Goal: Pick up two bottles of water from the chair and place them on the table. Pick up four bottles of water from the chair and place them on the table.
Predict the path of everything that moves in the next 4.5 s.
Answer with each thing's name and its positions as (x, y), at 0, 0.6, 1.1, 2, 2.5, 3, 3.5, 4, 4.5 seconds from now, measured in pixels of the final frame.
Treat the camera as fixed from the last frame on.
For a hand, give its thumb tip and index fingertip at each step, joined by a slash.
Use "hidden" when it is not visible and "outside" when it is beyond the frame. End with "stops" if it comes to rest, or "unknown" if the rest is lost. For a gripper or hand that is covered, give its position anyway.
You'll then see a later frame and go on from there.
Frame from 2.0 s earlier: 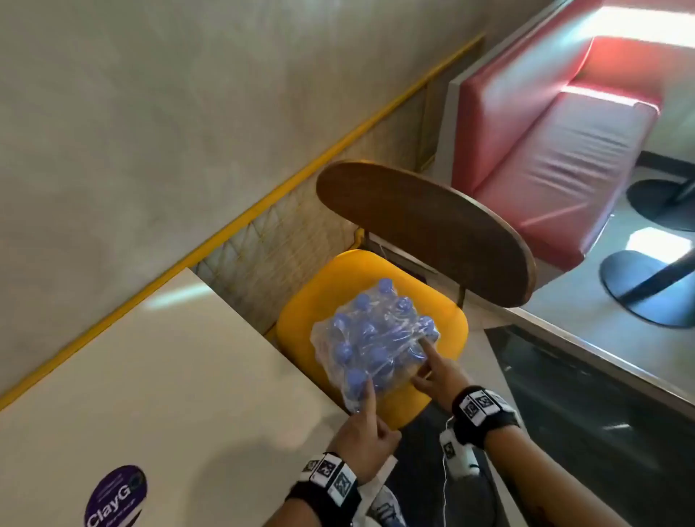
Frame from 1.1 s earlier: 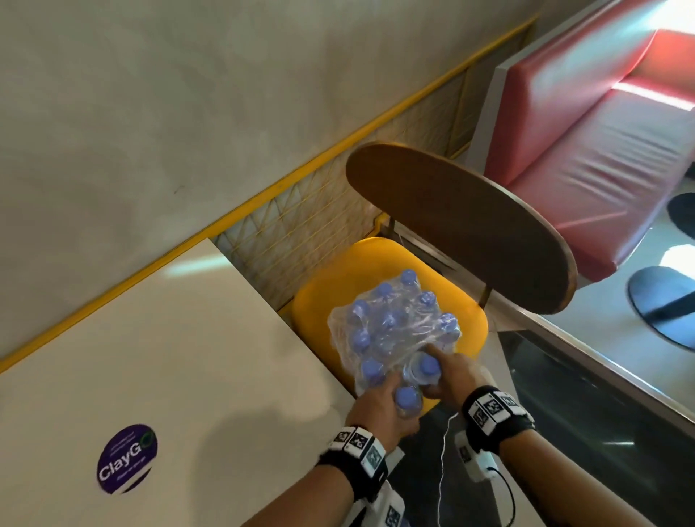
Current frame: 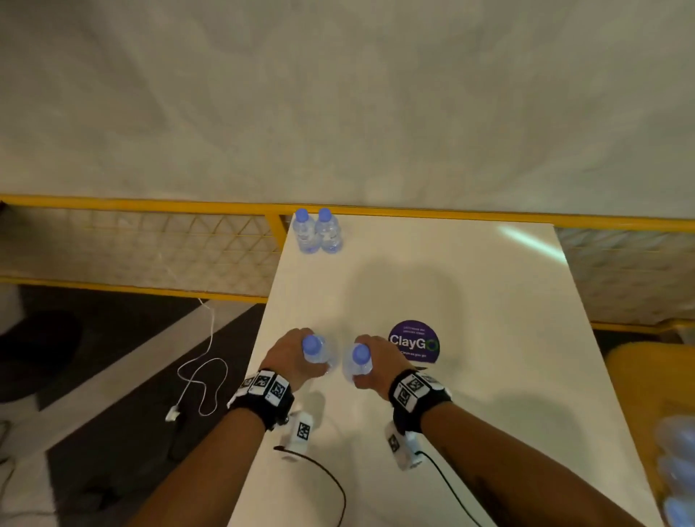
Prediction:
small water bottle with blue cap: (357, 361) (349, 343) stops
small water bottle with blue cap: outside outside outside outside outside outside outside (544, 499) (327, 397)
small water bottle with blue cap: outside outside outside outside outside outside outside outside (381, 401)
left hand: (333, 370)/(320, 351) (333, 360)/(324, 342) (491, 474)/(471, 461) outside outside outside outside (529, 501)/(540, 460) (333, 417)/(321, 385)
right hand: (352, 384)/(358, 361) (347, 366)/(353, 328) (562, 502)/(561, 492) outside outside outside outside outside/(640, 509) (381, 429)/(379, 393)

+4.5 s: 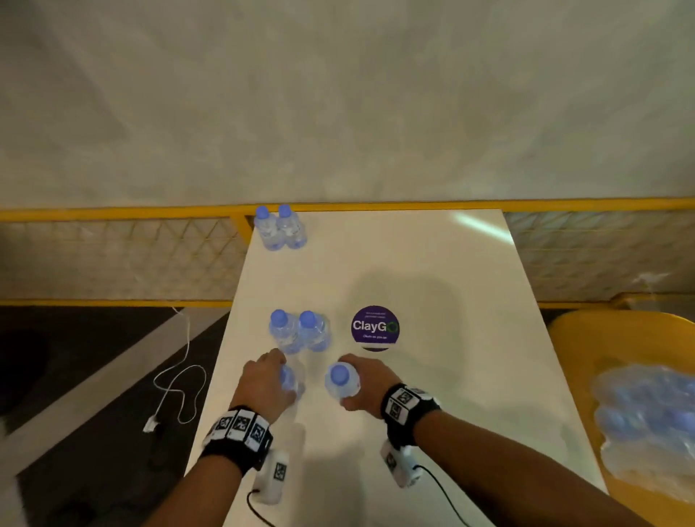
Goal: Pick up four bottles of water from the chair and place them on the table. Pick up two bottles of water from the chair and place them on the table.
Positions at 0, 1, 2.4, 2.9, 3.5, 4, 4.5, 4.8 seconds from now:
small water bottle with blue cap: (290, 380) (277, 355) hidden hidden (294, 360) stops
small water bottle with blue cap: (342, 380) (307, 356) hidden (316, 360) stops
small water bottle with blue cap: hidden hidden (661, 423) (673, 460) (464, 376) (345, 322) (340, 327) (339, 329)
small water bottle with blue cap: hidden hidden outside outside (541, 463) (364, 364) (340, 359) (343, 361)
left hand: (295, 398)/(283, 369) (297, 375)/(277, 351) outside/(682, 453) outside/(692, 457) (473, 404)/(456, 377) (344, 342)/(340, 318) (331, 345)/(332, 330) (322, 342)/(342, 313)
right hand: (339, 403)/(337, 371) (299, 384)/(321, 349) outside outside (530, 495)/(524, 443) (360, 387)/(364, 356) (340, 377)/(343, 352) (345, 383)/(355, 347)

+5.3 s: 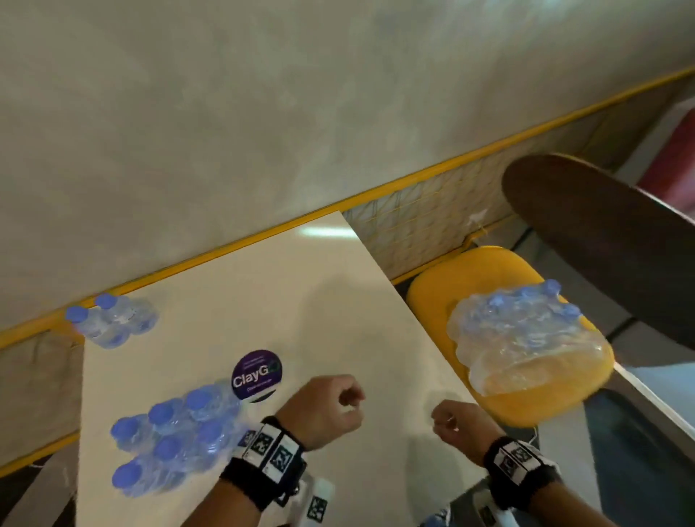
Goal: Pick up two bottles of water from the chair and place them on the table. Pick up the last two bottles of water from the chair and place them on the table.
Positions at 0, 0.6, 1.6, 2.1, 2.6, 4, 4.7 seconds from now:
small water bottle with blue cap: (492, 305) (494, 310) (530, 375) (289, 369) (247, 380) (244, 385) (244, 385)
small water bottle with blue cap: (563, 315) (564, 322) (557, 367) (409, 421) (268, 417) (260, 415) (260, 415)
small water bottle with blue cap: (523, 298) (523, 298) (523, 298) (523, 298) (523, 298) (523, 298) (501, 308)
left hand: (361, 414)/(362, 404) (542, 359)/(541, 354) (545, 395)/(545, 365) (296, 393)/(283, 368) (246, 401)/(243, 379) (461, 437)/(462, 414) (509, 373)/(493, 340)
right hand: (437, 431)/(436, 425) (540, 356)/(545, 359) (549, 391)/(554, 354) (404, 451)/(394, 410) (271, 443)/(273, 408) (503, 409)/(505, 406) (528, 356)/(532, 347)

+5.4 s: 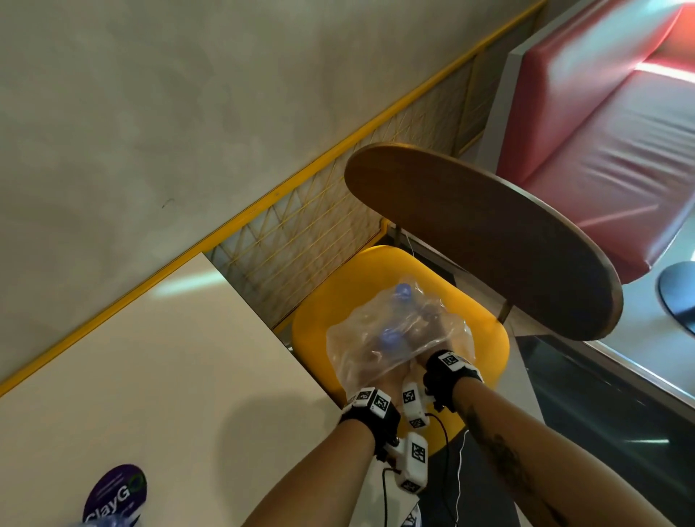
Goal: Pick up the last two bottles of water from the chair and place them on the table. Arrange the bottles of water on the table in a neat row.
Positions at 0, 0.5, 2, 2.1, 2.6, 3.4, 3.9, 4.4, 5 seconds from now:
small water bottle with blue cap: (390, 344) (400, 410) (103, 515) stops
small water bottle with blue cap: (404, 301) (416, 351) outside outside outside stops
left hand: (420, 386)/(405, 372) (409, 434)/(405, 399) outside outside outside outside outside outside outside
right hand: (413, 361)/(422, 352) (403, 382)/(415, 368) outside outside outside outside outside outside outside

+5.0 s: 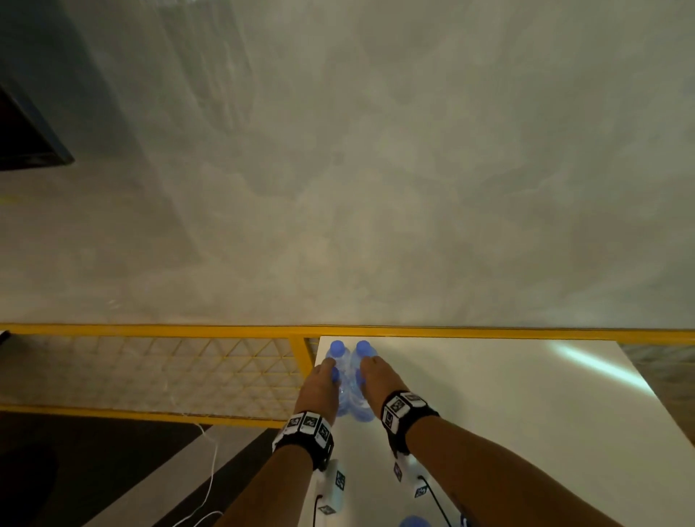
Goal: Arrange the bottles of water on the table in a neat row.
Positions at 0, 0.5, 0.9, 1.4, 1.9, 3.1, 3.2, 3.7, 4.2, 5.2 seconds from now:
small water bottle with blue cap: (414, 523) (414, 523) outside (414, 381) (394, 364) (395, 356) stops
small water bottle with blue cap: outside outside outside outside outside outside outside outside (429, 383) (425, 361)
small water bottle with blue cap: outside outside outside (438, 452) (410, 401) (397, 392) stops
small water bottle with blue cap: outside outside outside outside outside outside outside outside (447, 516) (427, 400)
left hand: (335, 381)/(335, 366) outside/(411, 496) outside/(422, 520) (413, 371)/(408, 360) (389, 359)/(392, 346) outside/(429, 498) outside outside (427, 373)/(424, 367) (414, 358)/(422, 357)
right hand: (357, 377)/(363, 383) outside/(417, 501) outside (435, 451)/(435, 429) (407, 395)/(407, 378) outside/(442, 519) outside outside (450, 516)/(450, 497) (426, 383)/(423, 368)

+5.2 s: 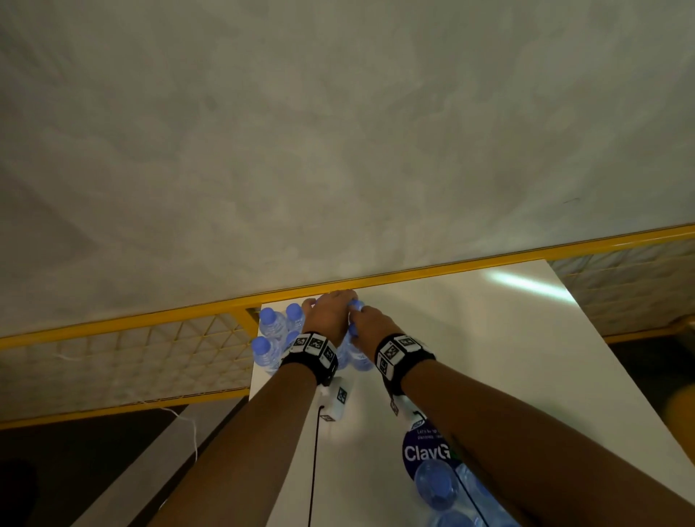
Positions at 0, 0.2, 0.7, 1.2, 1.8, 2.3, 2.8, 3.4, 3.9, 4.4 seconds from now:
small water bottle with blue cap: (437, 484) (437, 484) (437, 484) (433, 469) (397, 318) (385, 309) (384, 308) (384, 308) (384, 308) hidden
small water bottle with blue cap: (453, 520) (453, 520) (453, 520) outside (409, 383) (390, 349) (394, 350) (401, 353) hidden hidden
small water bottle with blue cap: (478, 487) (478, 487) (478, 487) (478, 487) (478, 487) (478, 487) (478, 487) (491, 486) (443, 332) (420, 318)
small water bottle with blue cap: outside outside outside outside outside outside outside outside outside (491, 523)
left hand: (344, 312)/(352, 309) (341, 315)/(352, 300) (447, 476)/(442, 440) (436, 472)/(422, 459) (397, 311)/(391, 303) (378, 312)/(382, 293) (408, 334)/(408, 320) (490, 491)/(487, 479) (441, 320)/(438, 317) (411, 316)/(415, 301)
right hand: (356, 334)/(354, 320) (354, 339)/(356, 322) (457, 518)/(450, 485) outside (414, 381)/(410, 368) (381, 329)/(381, 312) (432, 411)/(432, 391) outside/(488, 513) outside outside

